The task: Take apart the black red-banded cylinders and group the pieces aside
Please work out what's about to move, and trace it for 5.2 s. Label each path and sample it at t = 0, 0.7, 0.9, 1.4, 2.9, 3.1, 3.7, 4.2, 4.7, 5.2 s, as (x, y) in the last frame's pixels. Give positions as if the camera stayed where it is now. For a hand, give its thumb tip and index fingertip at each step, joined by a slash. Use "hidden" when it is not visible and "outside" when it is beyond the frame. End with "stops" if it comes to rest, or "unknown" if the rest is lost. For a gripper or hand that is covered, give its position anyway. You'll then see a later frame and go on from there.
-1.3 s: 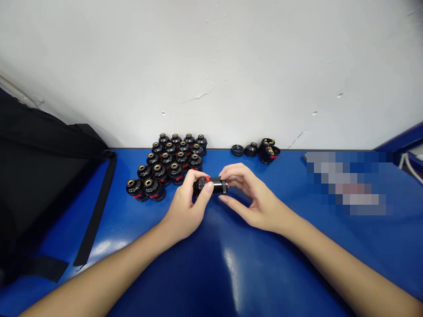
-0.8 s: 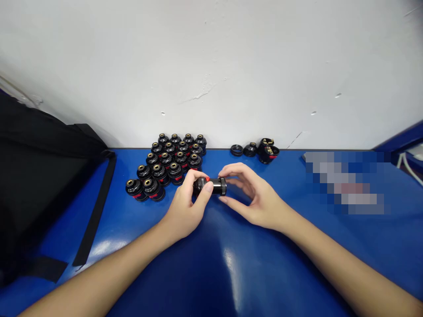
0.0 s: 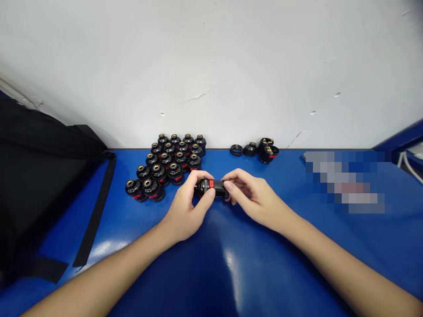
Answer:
black red-banded cylinder body: (216, 188) (214, 188) (216, 186) (215, 185) (216, 182) (215, 184) (217, 182) (216, 185) (215, 183) (205, 185)
black plastic ring: (226, 189) (223, 188) (226, 186) (226, 184) (226, 183) (225, 185) (228, 182) (227, 185) (229, 184) (227, 179)
left hand: (213, 188)/(213, 183) (208, 182)/(210, 183) (212, 186)/(213, 181) (212, 187)/(213, 181) (212, 185)/(213, 176) (209, 182)/(210, 178) (212, 187)/(213, 177) (210, 182)/(210, 180) (207, 179)/(207, 181) (213, 186)/(209, 180)
right hand: (224, 184)/(222, 187) (219, 199)/(215, 180) (222, 188)/(218, 180) (222, 188)/(219, 180) (224, 185)/(221, 181) (221, 195)/(219, 174) (221, 193)/(221, 170) (219, 197)/(217, 176) (223, 192)/(218, 178) (225, 184)/(229, 186)

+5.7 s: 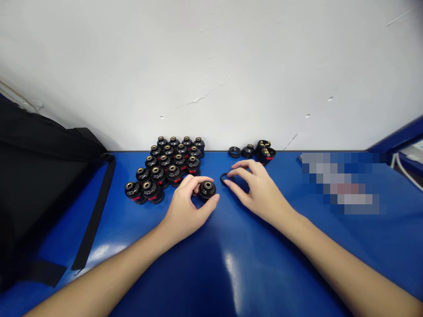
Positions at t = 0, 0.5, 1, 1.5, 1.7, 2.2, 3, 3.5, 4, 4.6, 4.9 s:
black red-banded cylinder body: (207, 195) (209, 185) stops
black domed cap: (208, 188) (209, 177) stops
open red-banded cylinder body with brass contacts: (266, 155) (266, 154) (253, 166) (240, 172) (232, 191) (230, 191) (231, 184) (237, 173) (252, 160) stops
left hand: (215, 195)/(214, 185) (211, 192)/(205, 171) (208, 191)/(206, 171) (216, 193)/(212, 180) (226, 198)/(219, 186) (217, 191)/(228, 191) (210, 189)/(225, 192) (222, 188)/(209, 210) (183, 173)/(152, 190) (150, 157)/(149, 156) (150, 156)/(152, 156)
right hand: (228, 180)/(227, 178) (257, 161)/(266, 145) (244, 169)/(252, 155) (236, 180)/(240, 165) (234, 195)/(230, 185) (235, 192)/(218, 191) (239, 184)/(226, 175) (233, 179)/(234, 167) (241, 165)/(252, 156) stops

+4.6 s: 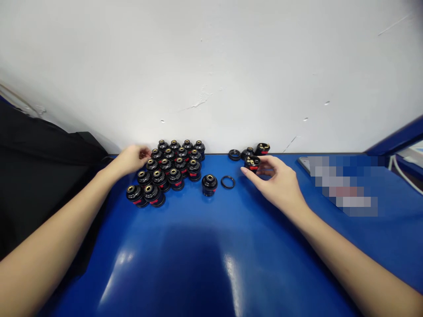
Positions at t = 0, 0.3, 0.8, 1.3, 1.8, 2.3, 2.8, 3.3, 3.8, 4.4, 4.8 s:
open red-banded cylinder body with brass contacts: (252, 164) (251, 164) (250, 165) (249, 166) (249, 166) (249, 166) (249, 166) (262, 161) (261, 162) (263, 161) (264, 159)
left hand: (151, 160)/(150, 159) (151, 159)/(152, 159) (151, 162)/(157, 162) (151, 162)/(155, 162) (150, 159)/(156, 161) (150, 162)/(158, 158) (145, 150)/(150, 151) (187, 184)/(196, 181) (200, 203)/(211, 198) (200, 201)/(210, 197) (199, 196)/(207, 190)
right hand: (241, 169)/(252, 161) (240, 169)/(252, 161) (241, 170)/(250, 161) (240, 171)/(249, 163) (240, 171)/(248, 163) (240, 171)/(248, 162) (240, 171)/(249, 163) (252, 166)/(258, 153) (256, 166)/(258, 159) (265, 165)/(258, 157) (254, 166)/(251, 157)

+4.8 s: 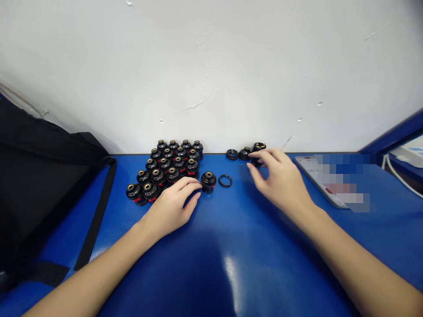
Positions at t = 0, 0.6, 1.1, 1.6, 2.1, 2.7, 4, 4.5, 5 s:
black red-banded cylinder body: (208, 186) (208, 186) (208, 186) (208, 186) (208, 186) (201, 191) (210, 193) (210, 196) (207, 197)
black domed cap: (208, 178) (208, 178) (208, 178) (208, 178) (208, 178) (202, 182) (193, 195) (192, 196) (190, 197)
black plastic ring: (225, 180) (225, 179) (226, 175) (235, 167) (230, 153) stops
left hand: (197, 194)/(205, 188) (199, 194)/(204, 176) (200, 196)/(212, 172) (201, 202)/(216, 181) (201, 199)/(216, 182) (200, 194)/(210, 189) (199, 193)/(202, 191) (198, 194)/(200, 195) (197, 192)/(197, 194)
right hand: (250, 165)/(247, 156) (226, 188)/(219, 178) (230, 183)/(220, 181) (238, 172)/(233, 170) (234, 152)/(229, 153) (213, 203)/(209, 188) (207, 200)/(206, 198) (207, 206)/(207, 198) (203, 201)/(203, 205)

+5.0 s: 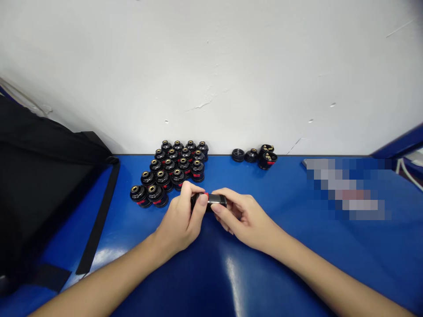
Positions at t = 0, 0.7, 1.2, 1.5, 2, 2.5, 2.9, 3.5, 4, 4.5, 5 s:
black red-banded cylinder body: (215, 202) (216, 206) (216, 200) (225, 196) (220, 198) (218, 193) (222, 200) (220, 196) (221, 195) (221, 194) (232, 181)
black domed cap: (197, 201) (196, 205) (198, 201) (209, 196) (203, 198) (201, 194) (203, 198) (198, 185) stops
left hand: (204, 196)/(203, 198) (202, 191)/(198, 205) (205, 188)/(201, 196) (216, 207)/(216, 189) (216, 210)/(215, 190) (213, 198)/(209, 188) (215, 205)/(211, 193) (205, 192)/(203, 177) (203, 193)/(205, 178) stops
right hand: (210, 206)/(210, 209) (211, 212)/(208, 210) (212, 212)/(208, 194) (220, 193)/(215, 194) (218, 208)/(216, 195) (219, 199)/(216, 190) (219, 210)/(231, 210) (217, 205)/(235, 207) (221, 203)/(228, 192) (227, 201)/(215, 196) (236, 190)/(226, 179)

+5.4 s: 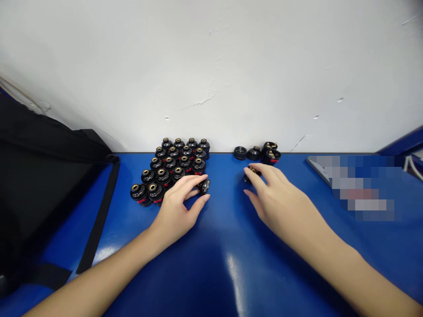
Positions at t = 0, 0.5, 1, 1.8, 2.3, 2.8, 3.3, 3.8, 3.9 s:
black red-banded cylinder body: (252, 174) (272, 169) stops
black domed cap: (204, 186) (208, 191) (211, 195) (228, 185) (257, 146) stops
black red-banded cylinder with cap: (199, 166) (199, 166) (199, 166) (199, 166) (199, 166) (199, 166) (199, 166) (213, 184) (217, 189)
left hand: (207, 195)/(209, 177) (211, 200)/(211, 186) (214, 207)/(207, 180) (211, 203)/(216, 190) (208, 200)/(215, 191) (207, 200)/(214, 192) (205, 197)/(213, 193) (199, 195)/(206, 188) (199, 195)/(206, 189)
right hand: (250, 186)/(243, 170) (265, 180)/(265, 162) (226, 200)/(219, 190) (232, 191)/(222, 179) (253, 149)/(254, 141) (256, 146)/(254, 146) (219, 171)/(198, 161) (217, 180)/(209, 179) (219, 187)/(213, 183)

